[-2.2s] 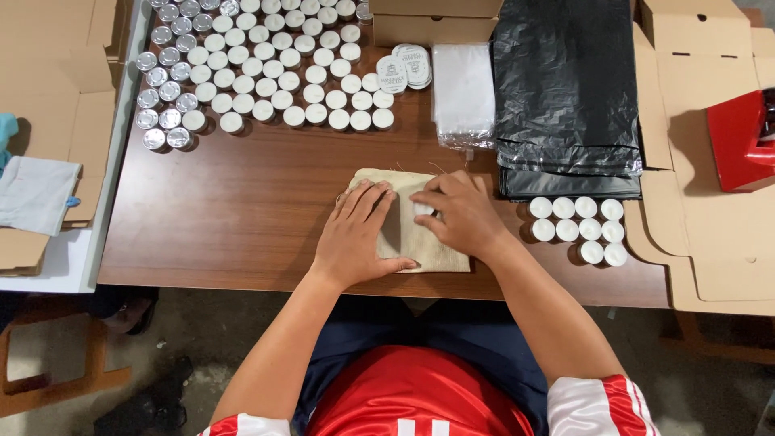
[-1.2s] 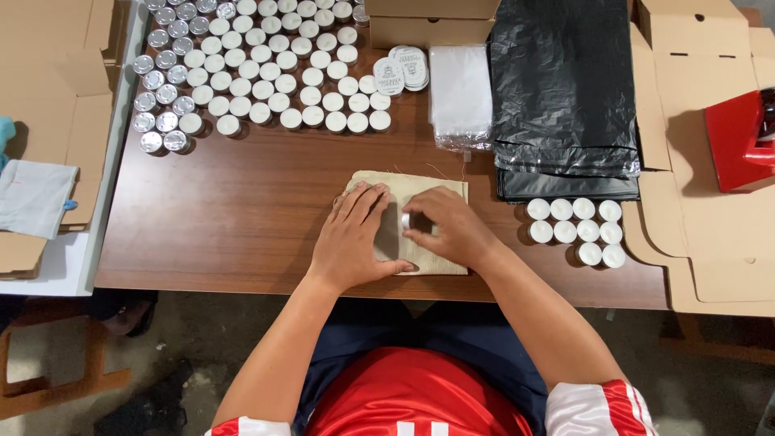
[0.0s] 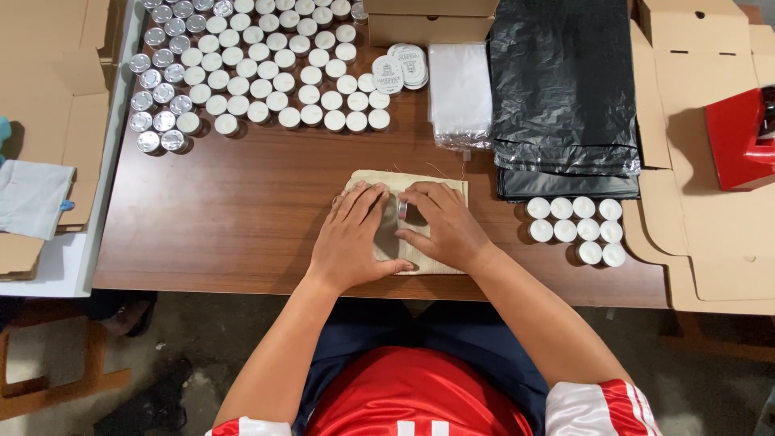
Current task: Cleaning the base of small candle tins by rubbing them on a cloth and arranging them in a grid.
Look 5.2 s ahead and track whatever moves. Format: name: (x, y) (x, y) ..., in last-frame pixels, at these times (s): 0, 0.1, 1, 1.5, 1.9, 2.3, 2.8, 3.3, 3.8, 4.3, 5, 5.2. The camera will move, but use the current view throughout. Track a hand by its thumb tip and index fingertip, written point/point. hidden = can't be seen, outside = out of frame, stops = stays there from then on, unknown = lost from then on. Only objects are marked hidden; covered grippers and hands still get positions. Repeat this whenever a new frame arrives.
white tealight candle in metal tin: (403, 210) (405, 211) (402, 222) (404, 224) (403, 212) (402, 220) (404, 225) (403, 212) stops
right hand: (397, 231)/(402, 198) (403, 222)/(403, 197) (399, 229)/(403, 214) (400, 237)/(405, 214) (397, 229)/(401, 202) (398, 232)/(406, 215) (396, 238)/(403, 217) (398, 225)/(402, 201) stops

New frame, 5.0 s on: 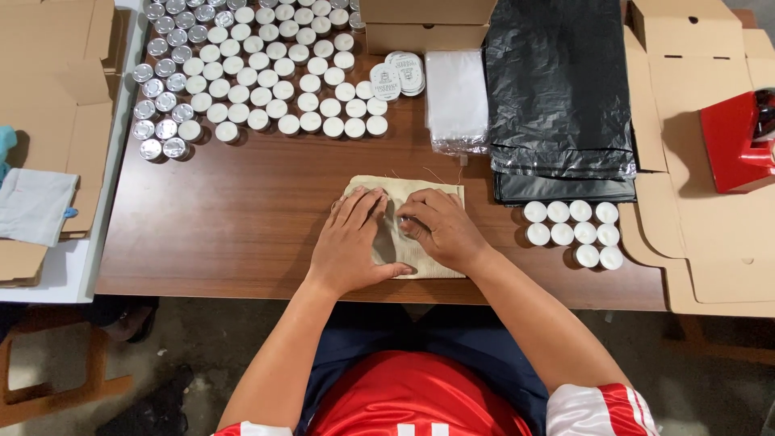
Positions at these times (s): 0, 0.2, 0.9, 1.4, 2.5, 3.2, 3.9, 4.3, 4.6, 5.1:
right hand: (402, 224)/(398, 213) (395, 234)/(399, 210) (397, 239)/(400, 215) (396, 225)/(398, 205) (398, 232)/(403, 215) (399, 228)/(402, 204) (403, 222)/(405, 212) (396, 233)/(405, 219) (404, 217)/(402, 208) (400, 228)/(404, 218)

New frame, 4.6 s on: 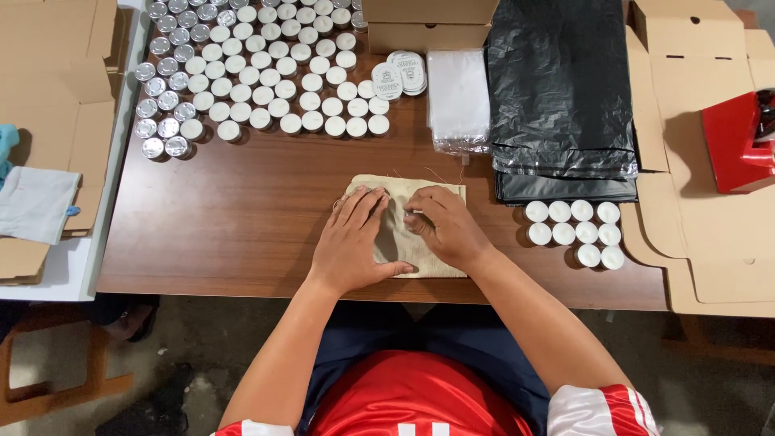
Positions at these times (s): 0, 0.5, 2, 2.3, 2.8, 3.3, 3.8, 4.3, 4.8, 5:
right hand: (405, 217)/(403, 208) (401, 228)/(405, 217) (398, 237)/(400, 212) (404, 231)/(401, 198) (400, 225)/(405, 206) (401, 227)/(404, 203) (402, 221)/(401, 207) (399, 230)/(402, 218) stops

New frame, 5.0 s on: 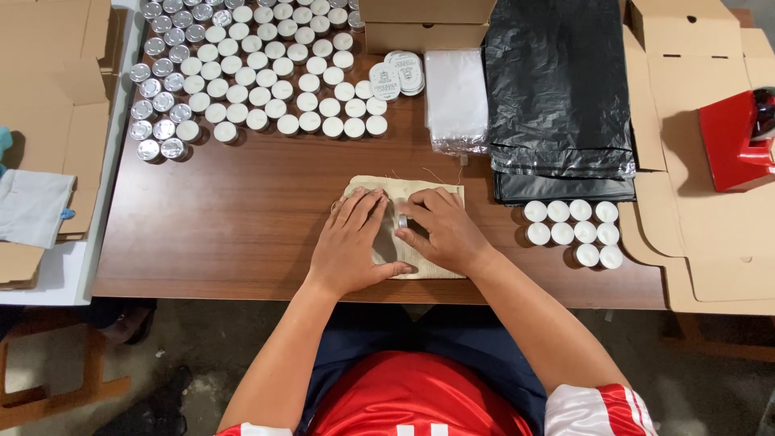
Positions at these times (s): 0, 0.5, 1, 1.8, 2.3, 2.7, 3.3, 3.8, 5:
white tealight candle in metal tin: (403, 222) (406, 226) (401, 219) (406, 225) (405, 219) (405, 224) (402, 233) (402, 238) (429, 214)
right hand: (398, 230)/(398, 213) (398, 236)/(404, 220) (396, 232)/(402, 209) (400, 239)/(402, 215) (400, 233)/(399, 208) (399, 235)/(397, 217) (396, 245)/(393, 224) (395, 250)/(393, 230) (436, 223)/(424, 198)

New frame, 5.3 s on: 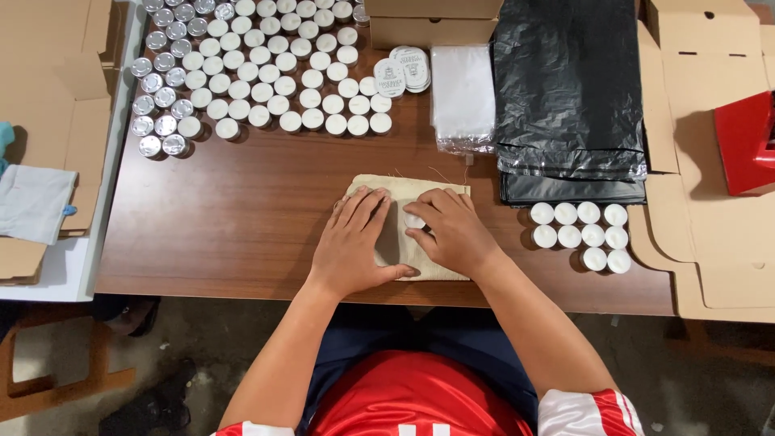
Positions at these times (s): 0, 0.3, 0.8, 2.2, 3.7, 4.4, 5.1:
white tealight candle in metal tin: (415, 219) (429, 221) (424, 221) (546, 277) (573, 257) stops
white tealight candle in metal tin: (291, 121) (291, 121) (291, 121) (291, 121) (287, 123) (347, 199) (400, 234)
left hand: (413, 277)/(388, 200) (414, 276)/(388, 200) (414, 276)/(388, 199) (413, 277)/(389, 202) (321, 157)/(306, 125) (361, 208)/(357, 188) (411, 272)/(383, 200)
right hand: (407, 231)/(409, 211) (422, 232)/(418, 215) (416, 232)/(413, 212) (534, 283)/(542, 266) (414, 254)/(416, 228) (416, 252)/(416, 228) (404, 246)/(407, 213)

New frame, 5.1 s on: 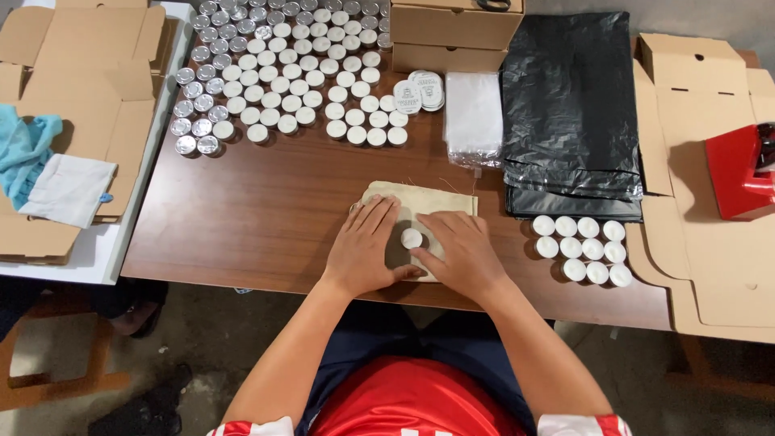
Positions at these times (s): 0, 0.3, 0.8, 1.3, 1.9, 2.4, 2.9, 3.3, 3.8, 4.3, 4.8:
white tealight candle in metal tin: (412, 239) (415, 237) (410, 238) (417, 231) (440, 212) (410, 238) (420, 216) stops
right hand: (414, 251)/(418, 220) (406, 245)/(403, 229) (406, 248)/(401, 230) (413, 239)/(411, 223) (432, 221)/(432, 204) (409, 248)/(407, 228) (417, 226)/(421, 206) (418, 228)/(421, 214) (414, 237)/(421, 217) (412, 235)/(418, 209) (414, 226)/(418, 211)

